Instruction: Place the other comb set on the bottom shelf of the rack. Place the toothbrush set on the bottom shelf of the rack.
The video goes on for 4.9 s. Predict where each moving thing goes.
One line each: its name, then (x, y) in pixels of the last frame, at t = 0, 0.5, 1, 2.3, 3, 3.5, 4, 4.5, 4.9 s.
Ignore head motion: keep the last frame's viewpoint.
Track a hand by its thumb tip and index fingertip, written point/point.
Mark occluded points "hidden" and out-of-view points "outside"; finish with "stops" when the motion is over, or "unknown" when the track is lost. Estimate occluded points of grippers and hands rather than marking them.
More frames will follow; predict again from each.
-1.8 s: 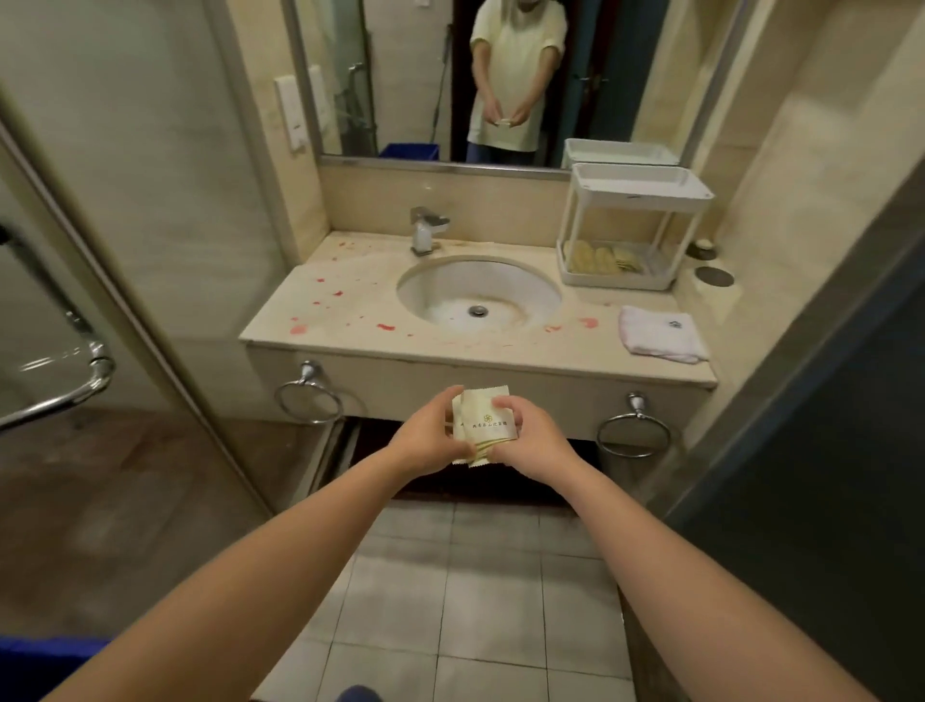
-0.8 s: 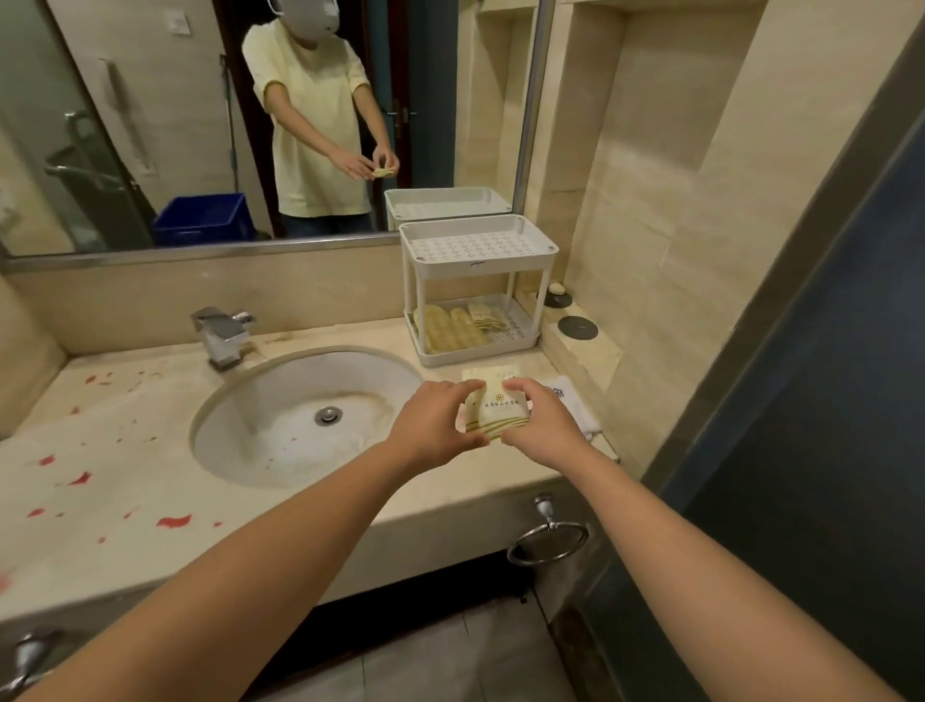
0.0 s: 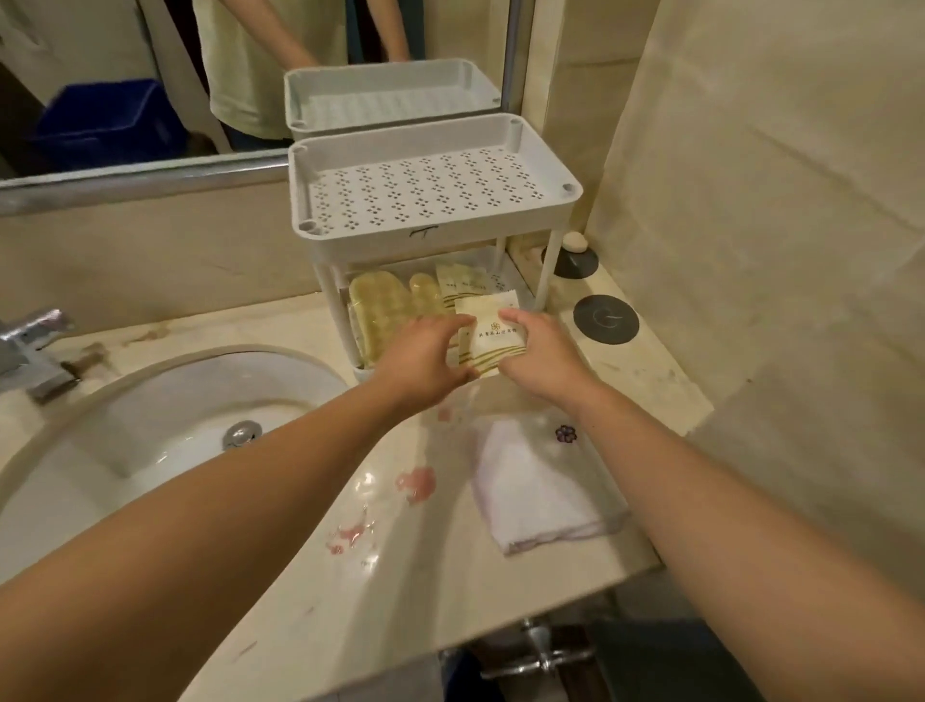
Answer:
cream comb set packets with gold stripes: (490, 330) (475, 289) (474, 282) (470, 287) (470, 287) hidden hidden hidden hidden
left hand: (478, 369)/(471, 313) (469, 304)/(463, 269) (471, 295)/(465, 267) (392, 413)/(374, 362) outside outside unknown
right hand: (507, 361)/(502, 308) (488, 296)/(487, 264) (485, 291)/(483, 266) (445, 402)/(430, 339) outside/(80, 641) outside unknown

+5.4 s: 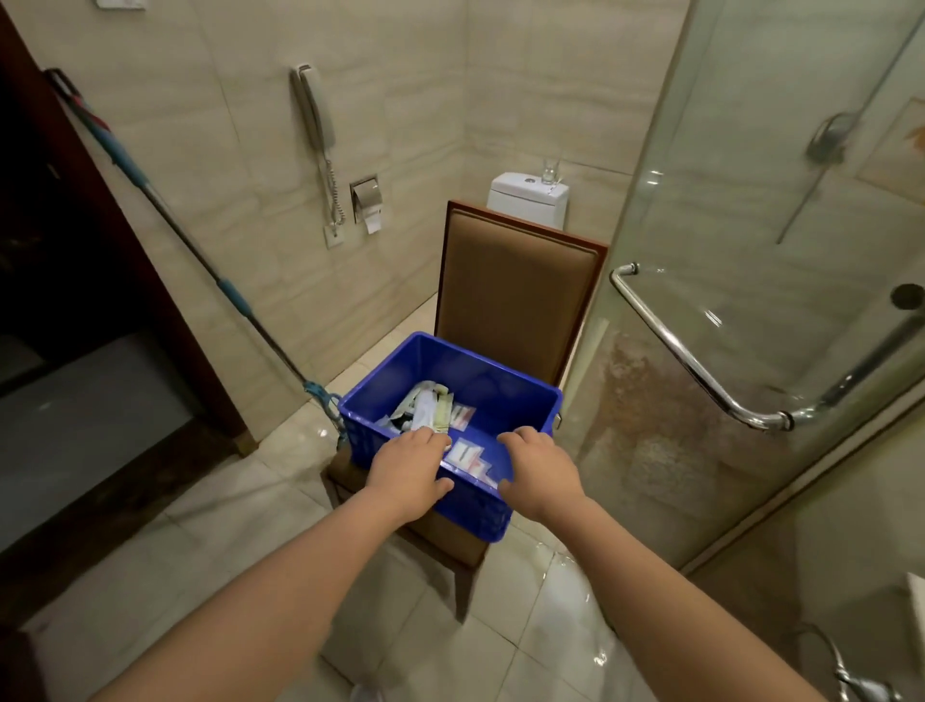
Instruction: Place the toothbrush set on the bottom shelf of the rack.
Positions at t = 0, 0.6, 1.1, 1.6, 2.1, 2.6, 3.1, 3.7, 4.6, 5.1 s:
clear toothbrush set packets: (462, 454) (462, 454) (462, 454) (462, 454) (462, 454) (462, 454) (461, 449) (471, 412) (461, 349) (455, 362)
left hand: (457, 476)/(452, 433) (405, 422)/(408, 389) (418, 399)/(422, 375) (445, 396)/(449, 383) (462, 408)/(464, 404) (458, 414)/(468, 405) (469, 408)/(465, 407) (474, 395)/(483, 401) (455, 344)/(463, 331) (437, 363)/(470, 352)
right hand: (498, 476)/(497, 434) (450, 425)/(459, 391) (456, 409)/(466, 384) (469, 422)/(477, 410) (470, 440)/(481, 434) (468, 452)/(479, 439) (477, 449)/(473, 443) (490, 414)/(489, 404) (473, 361)/(506, 367) (464, 384)/(512, 388)

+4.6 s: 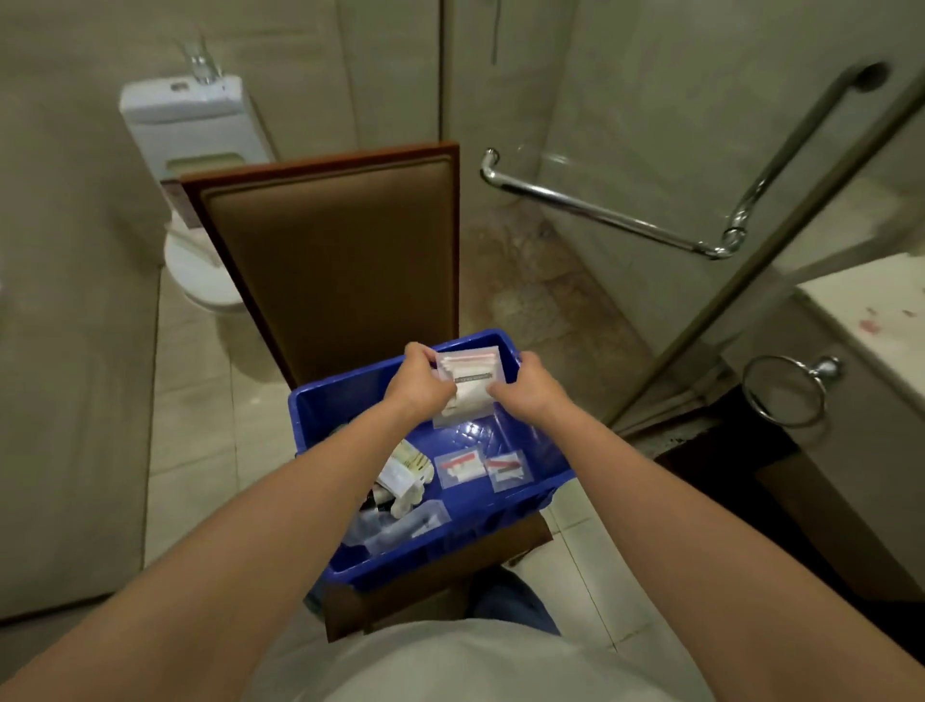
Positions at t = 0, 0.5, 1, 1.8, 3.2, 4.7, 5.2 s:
clear toothbrush set packets: (468, 384) (546, 414) (770, 505) outside outside outside outside
left hand: (447, 382)/(437, 359) (528, 434)/(547, 387) (749, 547)/(785, 459) outside outside outside outside
right hand: (491, 384)/(515, 358) (562, 426)/(598, 383) (784, 516)/(816, 487) outside outside outside outside

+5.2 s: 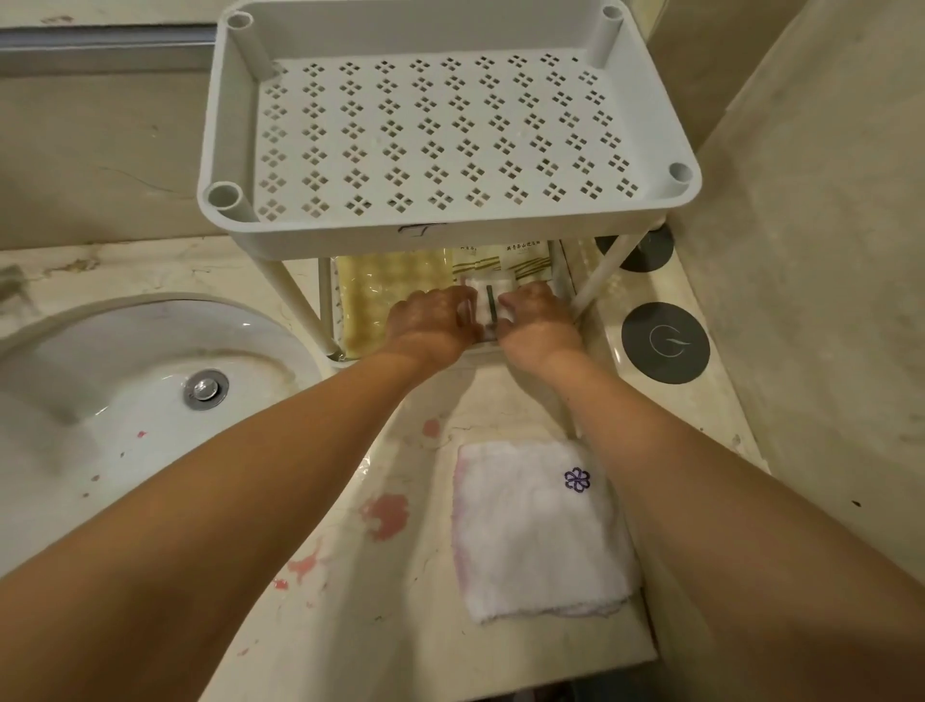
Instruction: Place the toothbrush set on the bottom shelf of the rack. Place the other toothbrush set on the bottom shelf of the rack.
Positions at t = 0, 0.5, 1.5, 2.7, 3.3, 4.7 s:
left hand: (482, 318)/(473, 300) (432, 361)/(426, 316) outside unknown
right hand: (496, 315)/(498, 303) (471, 353)/(468, 301) (59, 609)/(15, 542) unknown

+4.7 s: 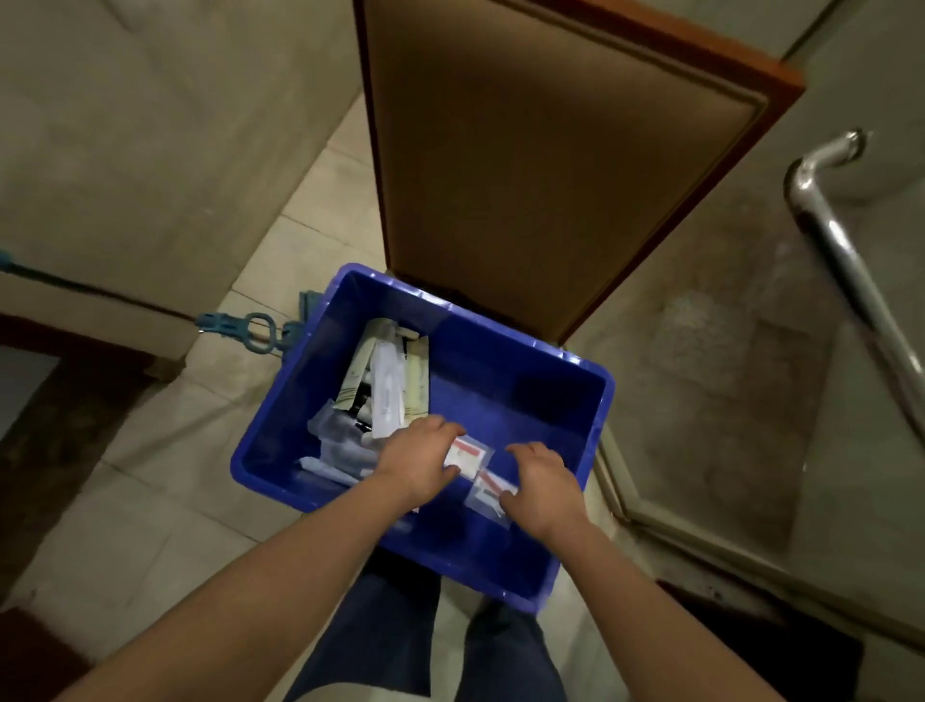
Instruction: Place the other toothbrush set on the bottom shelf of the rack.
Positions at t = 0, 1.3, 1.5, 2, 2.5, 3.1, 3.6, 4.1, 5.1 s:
clear toothbrush set packets with red tubes: (480, 475) (484, 463) (490, 439) (515, 408) (614, 465) outside outside outside hidden
left hand: (460, 462)/(464, 421) (460, 437)/(462, 436) (468, 423)/(471, 421) (496, 406)/(499, 390) (588, 453)/(610, 440) outside outside outside unknown
right hand: (500, 487)/(508, 445) (502, 469)/(501, 475) (510, 452)/(504, 446) (529, 421)/(533, 412) (633, 487)/(659, 468) outside outside outside unknown

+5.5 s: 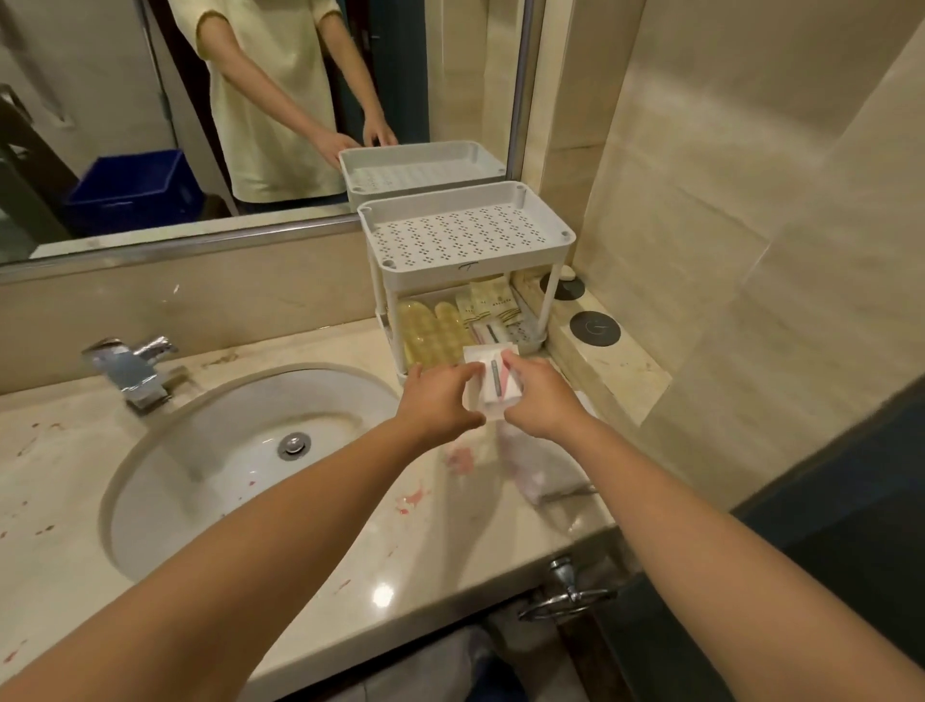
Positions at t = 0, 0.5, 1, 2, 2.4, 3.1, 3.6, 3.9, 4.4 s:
clear toothbrush set packets with red tubes: (494, 376) (507, 328) (506, 328) (511, 324) (510, 325) (510, 325) (510, 325) hidden hidden
left hand: (486, 413)/(481, 362) (502, 346)/(499, 322) (502, 337)/(508, 329) (495, 338)/(501, 326) (482, 362)/(481, 335) (396, 421)/(377, 391) (262, 545)/(227, 513) outside outside
right hand: (512, 410)/(507, 350) (520, 340)/(513, 303) (524, 333)/(510, 301) (527, 348)/(513, 336) (518, 358)/(501, 338) (428, 404)/(401, 377) (307, 501)/(266, 477) (192, 666)/(125, 645) outside

